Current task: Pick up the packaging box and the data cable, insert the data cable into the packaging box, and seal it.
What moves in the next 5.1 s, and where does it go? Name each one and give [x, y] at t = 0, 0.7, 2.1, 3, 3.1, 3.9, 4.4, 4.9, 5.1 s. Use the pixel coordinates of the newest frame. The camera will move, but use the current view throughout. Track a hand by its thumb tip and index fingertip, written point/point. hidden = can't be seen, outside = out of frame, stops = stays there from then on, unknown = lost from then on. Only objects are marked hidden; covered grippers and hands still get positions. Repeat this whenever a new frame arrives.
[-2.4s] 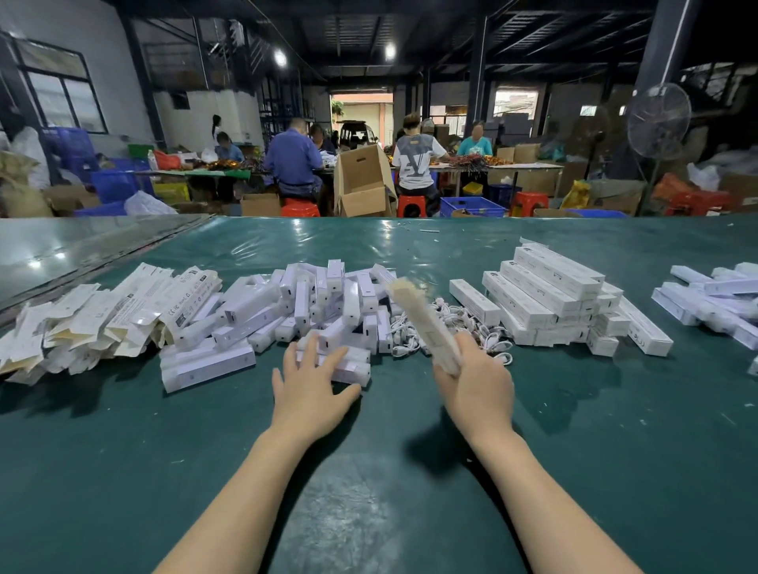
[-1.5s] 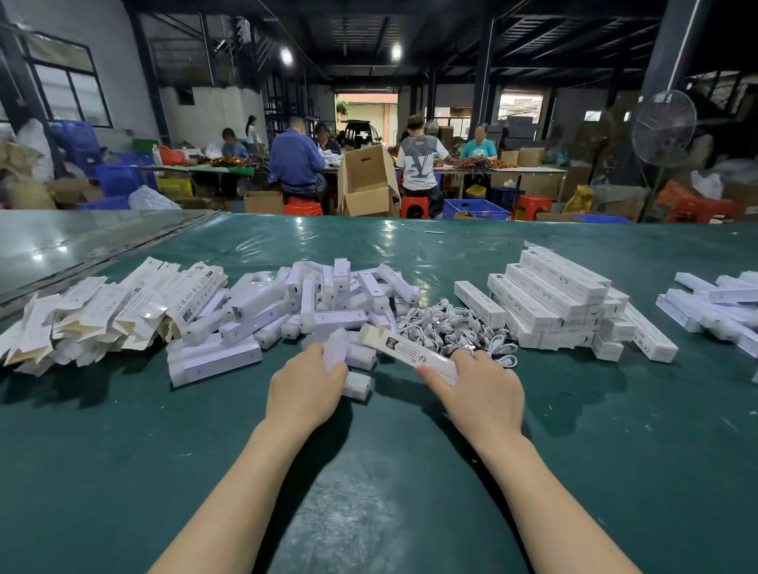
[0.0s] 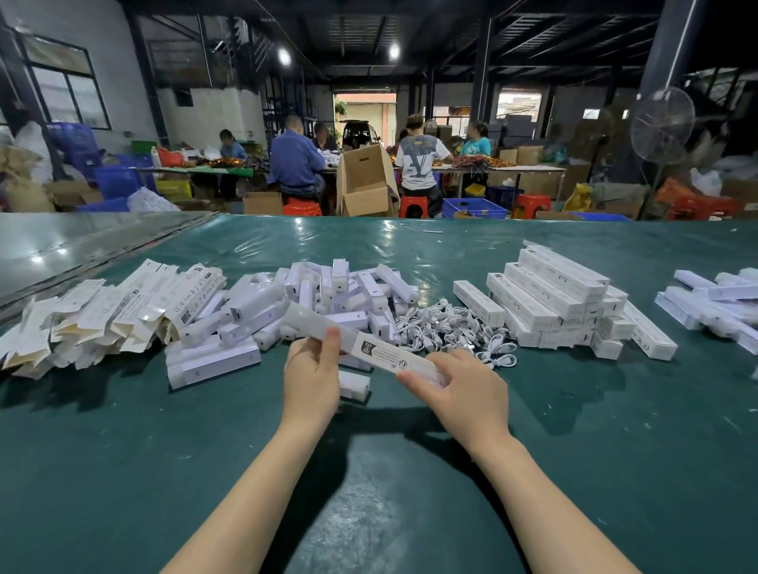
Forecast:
long white printed packaging box: [400, 360] [358, 354] [329, 415] [331, 427] [330, 427] [335, 426] [321, 424] [349, 392] [354, 388]
coiled white data cable: hidden hidden [418, 345] [407, 359] [402, 361] hidden hidden hidden hidden
left hand: [331, 322]/[344, 334] [334, 327]/[303, 317] [383, 383]/[381, 350] [385, 396]/[385, 361] [384, 395]/[384, 360] [386, 392]/[392, 353] [370, 374]/[378, 358] [378, 399]/[394, 355] [378, 397]/[400, 354]
right hand: [398, 367]/[416, 371] [433, 354]/[419, 343] [404, 349]/[416, 350] [392, 370]/[400, 357] [391, 368]/[388, 357] [395, 368]/[372, 339] [393, 380]/[385, 336] [395, 371]/[393, 339] [393, 366]/[388, 341]

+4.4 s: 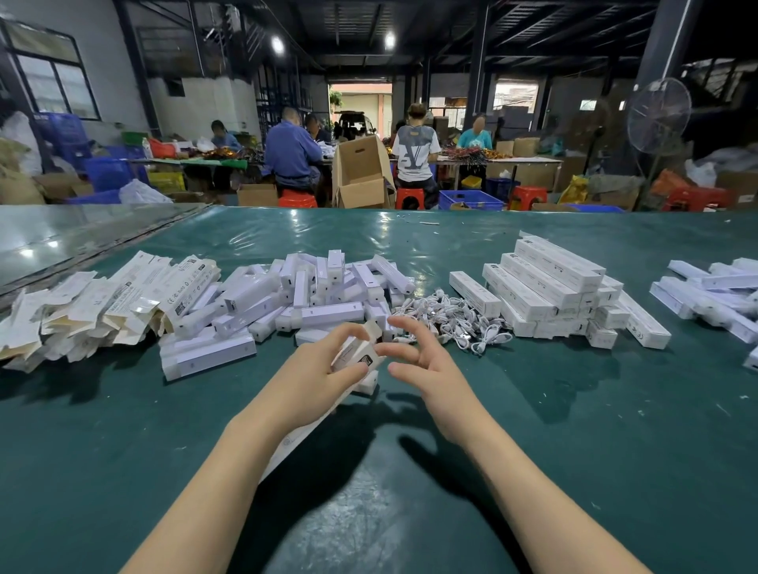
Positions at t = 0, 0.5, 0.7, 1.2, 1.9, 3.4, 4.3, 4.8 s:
long white printed packaging box: [317, 414] [345, 382] [350, 378] [369, 367] [374, 354] [530, 276] [514, 275] [514, 275]
left hand: [367, 364]/[374, 349] [374, 389]/[390, 345] [374, 387]/[396, 344] [392, 369]/[394, 306] [398, 356]/[382, 305] [371, 325]/[381, 328] [387, 342]/[385, 341] [335, 321]/[336, 327]
right hand: [389, 370]/[382, 326] [392, 361]/[389, 329] [389, 356]/[385, 331] [397, 340]/[386, 337] [390, 340]/[389, 315] [553, 303]/[564, 294] [538, 324]/[553, 303] [354, 399]/[349, 365]

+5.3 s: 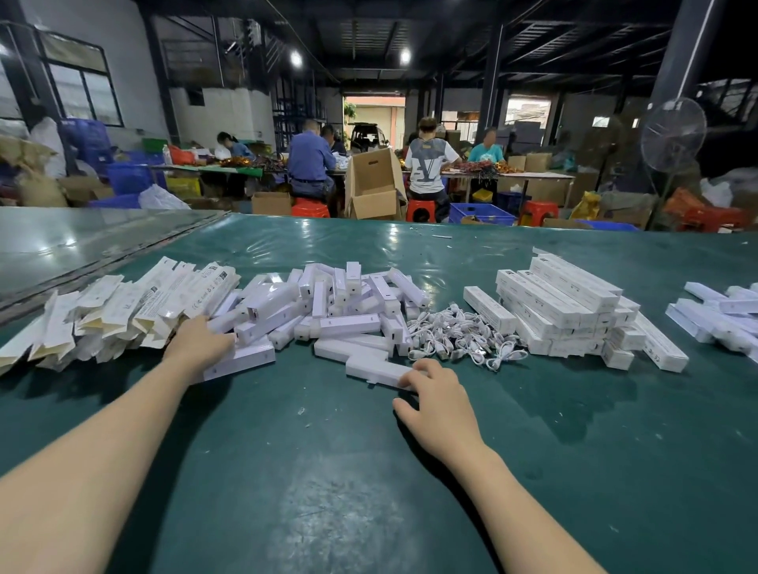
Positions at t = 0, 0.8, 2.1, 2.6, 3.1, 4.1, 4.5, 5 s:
long white printed packaging box: [211, 296] [492, 357] [483, 359] [481, 358] [480, 360] [494, 361] [494, 321] [424, 355]
white sensor lamp bar: [381, 372] hidden [408, 386] [408, 386] [408, 386] [408, 386] [408, 386] [394, 387]
left hand: [225, 347]/[213, 327] [399, 380]/[401, 374] [402, 388]/[398, 383] [388, 375]/[394, 374] [393, 361]/[391, 354] [422, 411]/[427, 342] [387, 391]/[387, 341] [379, 391]/[377, 360]
right hand: [393, 390]/[396, 375] [478, 358]/[464, 348] [458, 351]/[446, 350] [449, 353]/[440, 349] [448, 355]/[439, 346] [461, 346]/[454, 336] [469, 351]/[478, 360] [435, 378]/[453, 378]

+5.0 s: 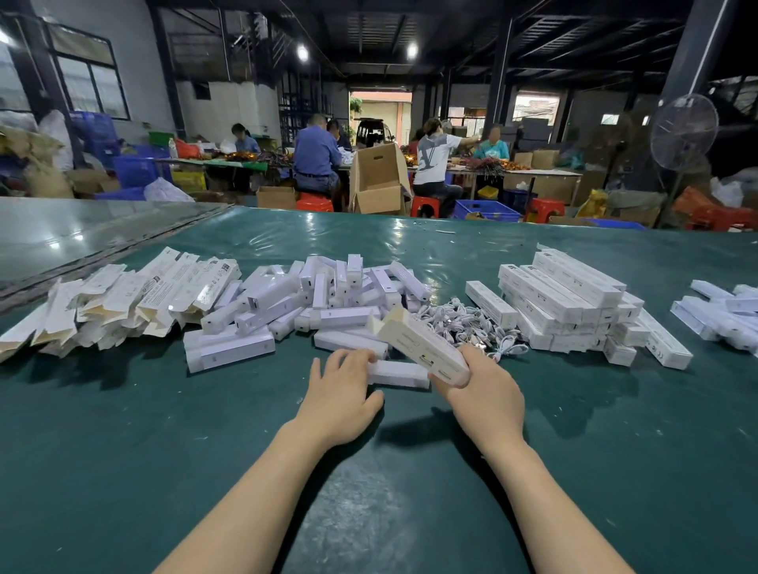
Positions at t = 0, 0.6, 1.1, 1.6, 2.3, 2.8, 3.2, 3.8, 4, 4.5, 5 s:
long white printed packaging box: [423, 346] [406, 363] [409, 353] [404, 358] [400, 361] [397, 369] [401, 358] [401, 361] [400, 358] [400, 350] [373, 351]
white sensor lamp bar: [388, 373] [298, 297] [326, 315] [321, 310] [308, 324] [321, 314] [318, 318] [319, 330] [327, 328] [345, 317] hidden
left hand: [378, 382]/[376, 351] [296, 293]/[320, 296] [336, 315]/[332, 305] [325, 308]/[322, 298] [321, 326]/[324, 324] [329, 314]/[327, 317] [337, 316]/[333, 315] [350, 337]/[351, 327] [363, 340]/[362, 338] [352, 328]/[328, 302] [371, 343]/[354, 313]
right hand: [434, 370]/[452, 370] [436, 382]/[443, 374] [420, 383]/[440, 365] [405, 381]/[433, 369] [402, 377]/[432, 376] [401, 383]/[424, 380] [404, 374]/[424, 375] [404, 372]/[413, 359] [409, 365]/[413, 359] [411, 355]/[413, 357] [395, 356]/[386, 356]

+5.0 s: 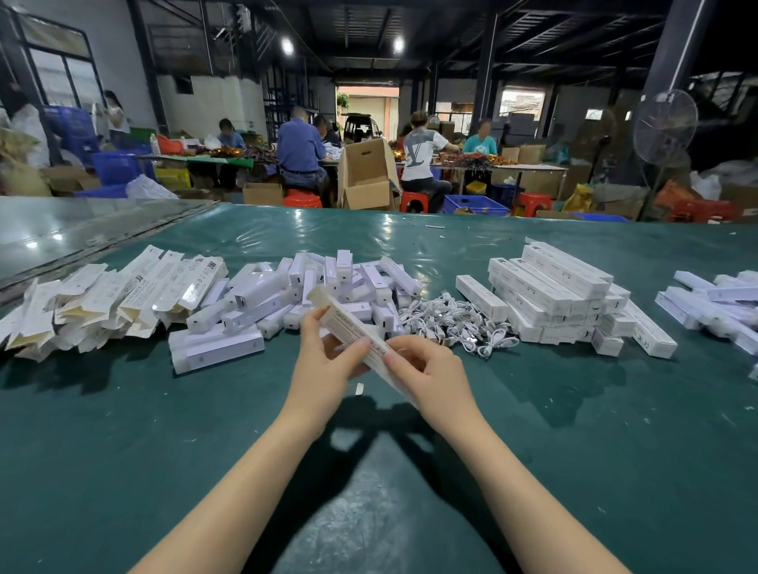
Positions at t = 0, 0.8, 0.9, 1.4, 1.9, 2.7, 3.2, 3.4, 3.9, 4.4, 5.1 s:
long white printed packaging box: [365, 347] [311, 420] [312, 419] [312, 421] [312, 422] [309, 423] [297, 410] [298, 412] [298, 409] [299, 414] [305, 407]
coiled white data cable: hidden [468, 368] [465, 370] [434, 393] [432, 402] [400, 394] hidden hidden hidden hidden hidden
left hand: [363, 339]/[345, 309] [389, 399]/[396, 364] [383, 404]/[398, 374] [378, 402]/[406, 399] [372, 405]/[408, 402] [380, 408]/[399, 381] [390, 398]/[359, 386] [392, 403]/[371, 380] [393, 389]/[378, 367] [393, 416]/[378, 391] [404, 395]/[379, 375]
right hand: [387, 352]/[378, 352] [475, 361]/[469, 357] [478, 365]/[458, 364] [432, 393]/[420, 391] [425, 409]/[434, 402] [398, 410]/[403, 394] [381, 394]/[393, 380] [389, 403]/[379, 399] [390, 396]/[386, 369] [383, 398]/[384, 395] [399, 396]/[395, 392]

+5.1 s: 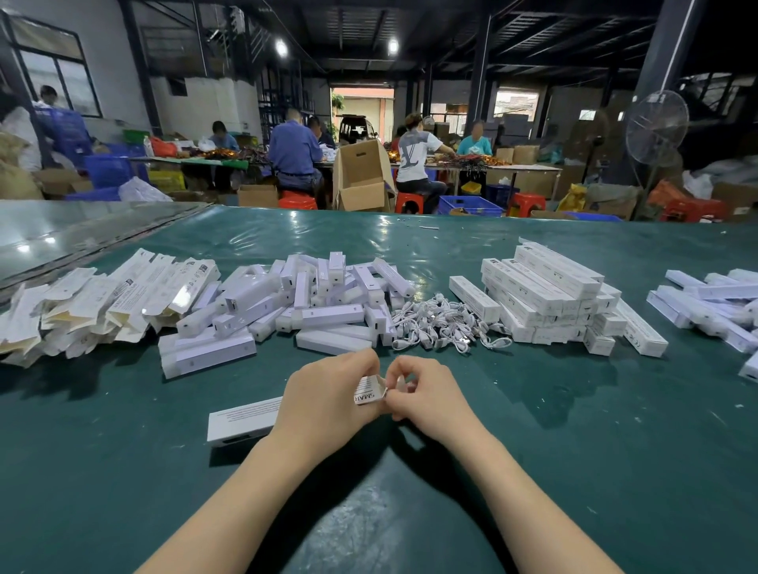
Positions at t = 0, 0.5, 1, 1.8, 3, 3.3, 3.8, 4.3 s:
long white printed packaging box: [296, 411] [285, 410] [367, 377] [378, 370] [373, 368] [373, 371] [374, 370] [368, 353]
left hand: [396, 397]/[371, 377] [388, 391]/[366, 376] [363, 389]/[364, 365] [368, 390]/[373, 368] [369, 391]/[375, 366] [372, 395]/[377, 368] [370, 395]/[376, 371] [365, 380]/[365, 351]
right hand: [391, 398]/[386, 394] [375, 387]/[371, 381] [421, 354]/[418, 353] [430, 344]/[428, 348] [425, 337]/[416, 335] [426, 341]/[418, 342] [423, 337]/[419, 339] [400, 341]/[401, 312]

